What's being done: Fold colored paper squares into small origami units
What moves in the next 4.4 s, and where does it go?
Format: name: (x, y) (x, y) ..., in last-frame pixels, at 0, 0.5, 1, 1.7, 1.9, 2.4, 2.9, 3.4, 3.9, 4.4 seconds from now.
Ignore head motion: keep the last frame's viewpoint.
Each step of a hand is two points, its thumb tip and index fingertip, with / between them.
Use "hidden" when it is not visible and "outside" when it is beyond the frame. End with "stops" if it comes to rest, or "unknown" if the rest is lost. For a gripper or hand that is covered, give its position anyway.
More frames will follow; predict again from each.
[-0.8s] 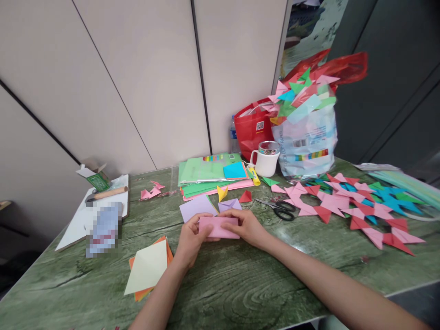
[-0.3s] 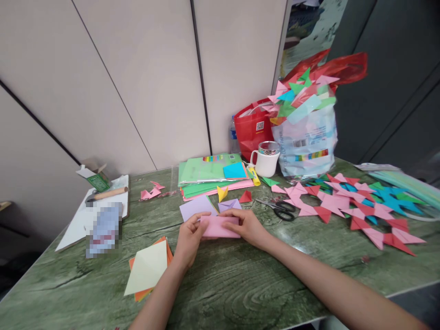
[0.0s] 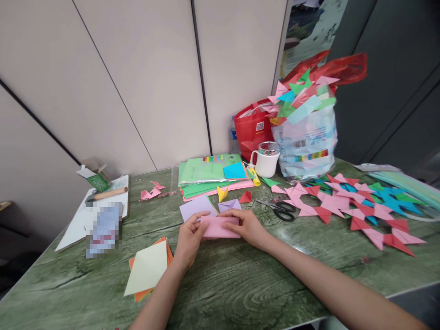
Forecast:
pink folded paper sheet: (219, 227) (220, 228) (220, 227) (222, 230) (222, 231) (223, 231) (225, 230) (224, 222) (223, 221) (218, 218)
left hand: (211, 222)/(210, 213) (212, 223)/(211, 214) (211, 222)/(210, 215) (214, 224)/(214, 217) (216, 226)/(215, 216) (221, 234)/(217, 221) (221, 237)/(225, 222) (216, 230)/(218, 217) (217, 231)/(219, 217) (214, 228)/(213, 214)
right hand: (223, 226)/(218, 218) (223, 225)/(219, 218) (223, 223)/(222, 218) (224, 220)/(224, 223) (224, 221)/(225, 225) (224, 220)/(225, 224) (225, 220)/(226, 224) (222, 237)/(223, 204) (223, 233)/(220, 219) (228, 228)/(223, 215)

